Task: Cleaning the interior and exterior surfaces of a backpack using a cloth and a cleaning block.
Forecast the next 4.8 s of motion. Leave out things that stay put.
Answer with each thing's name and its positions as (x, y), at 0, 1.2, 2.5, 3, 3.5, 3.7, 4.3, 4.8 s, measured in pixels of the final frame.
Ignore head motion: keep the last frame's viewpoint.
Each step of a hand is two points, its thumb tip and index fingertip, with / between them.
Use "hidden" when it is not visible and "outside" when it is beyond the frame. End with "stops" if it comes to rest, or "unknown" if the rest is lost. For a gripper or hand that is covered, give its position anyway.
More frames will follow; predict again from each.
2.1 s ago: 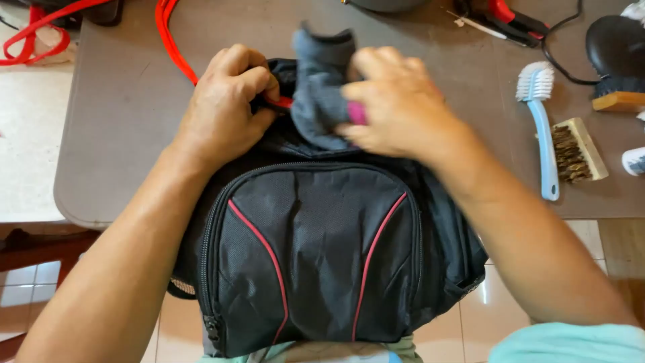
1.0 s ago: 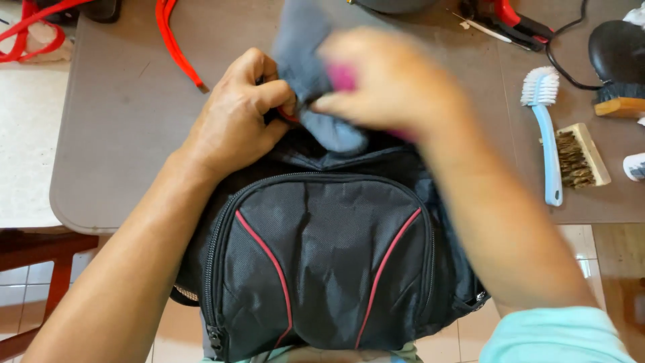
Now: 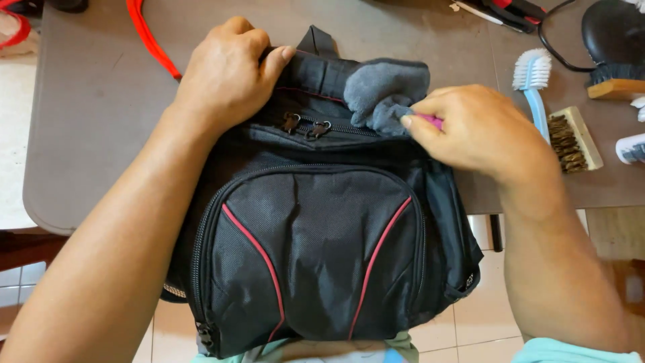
black backpack with red piping: (317, 202) (312, 204) (323, 213) (321, 208) stops
grey and pink cloth: (388, 96) (356, 106) (350, 94) (336, 99) (353, 126) (348, 163) (395, 155) (520, 118)
left hand: (290, 49)/(257, 65) (311, 131)/(297, 126) (302, 90)/(310, 80) (303, 170)/(301, 51) (302, 168)/(279, 41) (295, 162)/(274, 40) (267, 107)/(265, 44) (389, 143)/(396, 129)
right hand: (413, 121)/(441, 136) (379, 112)/(404, 129) (344, 132)/(348, 116) (328, 116)/(345, 119) (335, 104)/(388, 108) (339, 159)/(373, 166) (387, 148)/(424, 161) (521, 113)/(501, 130)

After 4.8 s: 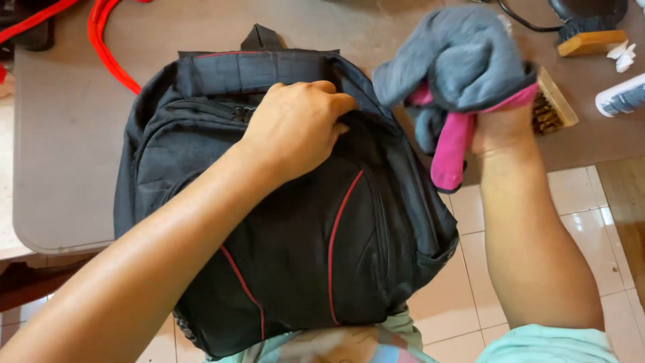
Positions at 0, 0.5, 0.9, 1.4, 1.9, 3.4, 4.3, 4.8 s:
black backpack with red piping: (282, 197) (290, 194) (281, 191) (280, 189) (279, 183) (276, 200) (277, 197) (287, 190)
grey and pink cloth: (459, 83) (328, 87) (353, 123) (439, 195) (399, 143) (396, 151) (341, 68) (434, 218)
left hand: (342, 127)/(347, 113) (303, 164)/(306, 154) (295, 165)/(295, 160) (309, 162)/(300, 156) (327, 201)/(333, 166) (277, 33)/(261, 50) (286, 42)/(258, 61) (331, 58)/(322, 34)
right hand: (458, 78)/(444, 98) (333, 129)/(344, 134) (362, 143)/(365, 153) (455, 194)/(451, 203) (396, 162)/(434, 170) (405, 168)/(377, 174) (314, 91)/(322, 79) (436, 242)/(435, 247)

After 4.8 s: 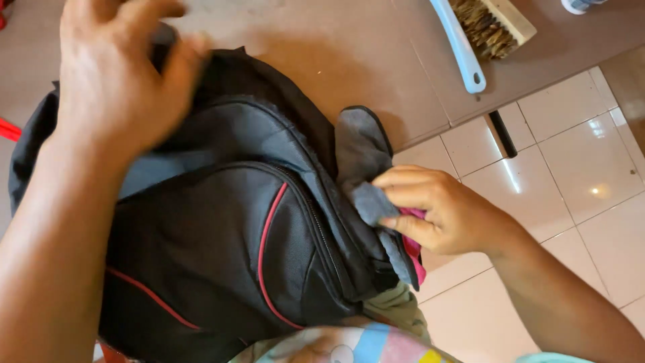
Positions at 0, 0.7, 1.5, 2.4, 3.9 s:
black backpack with red piping: (207, 202) (167, 204) (154, 201) (149, 203) (163, 201)
grey and pink cloth: (375, 192) (324, 191) (315, 186) (314, 138) (261, 92)
left hand: (201, 37)/(179, 10) (204, 148)/(195, 142) (188, 131)/(187, 131) (187, 140)/(182, 146) (195, 127)/(192, 132)
right hand: (380, 219)/(383, 223) (342, 243)/(342, 234) (309, 221)/(312, 201) (285, 168)/(276, 135) (202, 99)/(187, 59)

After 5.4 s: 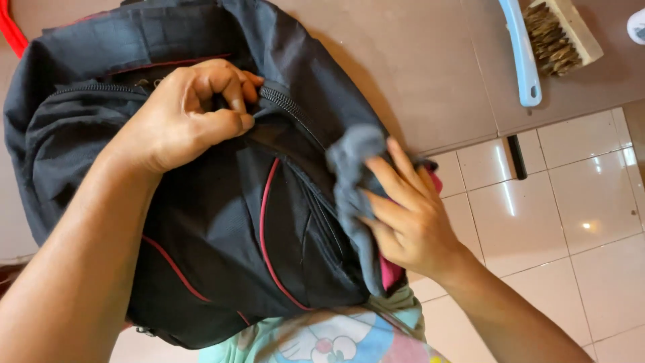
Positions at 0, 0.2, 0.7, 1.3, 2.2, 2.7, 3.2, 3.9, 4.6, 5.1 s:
black backpack with red piping: (207, 169) (206, 172) (201, 170) (202, 170) (198, 175) (183, 194) (207, 185) (192, 186) (193, 187) (185, 185)
grey and pink cloth: (371, 207) (334, 143) (350, 154) (414, 211) (371, 182) (336, 89) (380, 193) (372, 210) (258, 53) (297, 73)
left hand: (250, 124)/(238, 115) (235, 128)/(240, 115) (248, 130)/(254, 78) (241, 124)/(250, 76) (246, 126)/(244, 79) (223, 74)/(194, 64) outside outside (256, 152)/(181, 7) (259, 159)/(185, 3)
right hand: (363, 209)/(360, 197) (268, 126)/(251, 89) (292, 146)/(281, 118) (443, 222)/(433, 203) (365, 187)/(349, 165) (274, 94)/(261, 47) (347, 178)/(329, 159) (337, 185)/(331, 173) (219, 64)/(197, 20) (269, 93)/(236, 45)

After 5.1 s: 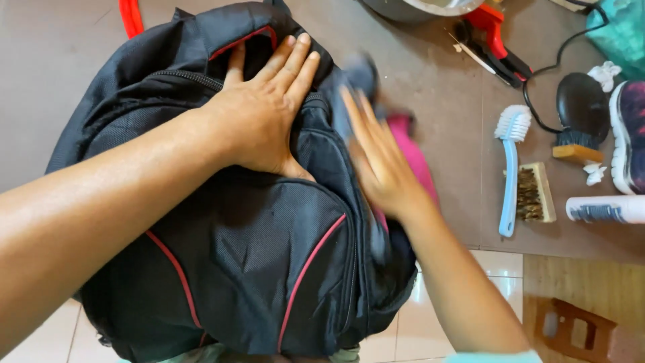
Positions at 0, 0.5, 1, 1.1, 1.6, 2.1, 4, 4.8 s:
black backpack with red piping: (237, 192) (230, 188) (233, 193) (233, 189) (265, 186) (289, 197) (235, 229) (242, 215)
grey and pink cloth: (381, 146) (399, 240) (408, 286) (401, 287) (421, 218) (450, 275) (262, 128) (330, 142)
left hand: (313, 196)/(317, 54) (313, 193)/(315, 55) (312, 193)/(314, 58) (313, 196)/(319, 61) (313, 194)/(320, 63) (322, 173)/(341, 136) (183, 164)/(192, 144) (200, 181)/(181, 174)
right hand: (351, 150)/(341, 102) (367, 227)/(362, 183) (377, 273)/(363, 229) (382, 275)/(369, 242) (367, 212)/(352, 156) (472, 273)/(463, 233) (246, 143)/(248, 74) (289, 155)/(316, 137)

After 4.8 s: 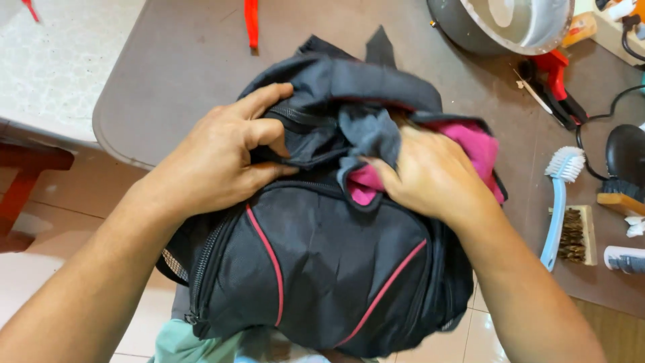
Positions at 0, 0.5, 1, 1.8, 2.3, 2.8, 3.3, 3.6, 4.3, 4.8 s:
black backpack with red piping: (322, 207) (322, 209) (320, 281) (284, 229) (322, 210) (369, 189) (379, 197) (392, 205) (314, 255) (328, 234)
grey and pink cloth: (403, 151) (400, 146) (353, 155) (30, 136) (250, 145) (234, 199) (319, 112) (202, 254) (85, 283) (273, 127)
left hand: (290, 170)/(276, 161) (292, 168)/(284, 156) (348, 270)/(338, 93) (2, 130)/(5, 124) (283, 78)/(276, 58) (221, 209)/(231, 178) (307, 112)/(308, 101) (186, 269)/(183, 257) (107, 289)/(52, 245) (289, 151)/(293, 84)
right hand: (364, 158)/(386, 144) (354, 161)/(357, 138) (539, 173)/(489, 103) (304, 189)/(293, 184) (319, 190)/(309, 185) (331, 188)/(316, 181) (337, 188)/(327, 179) (347, 187)/(334, 177) (305, 259)/(294, 282) (329, 259)/(323, 279)

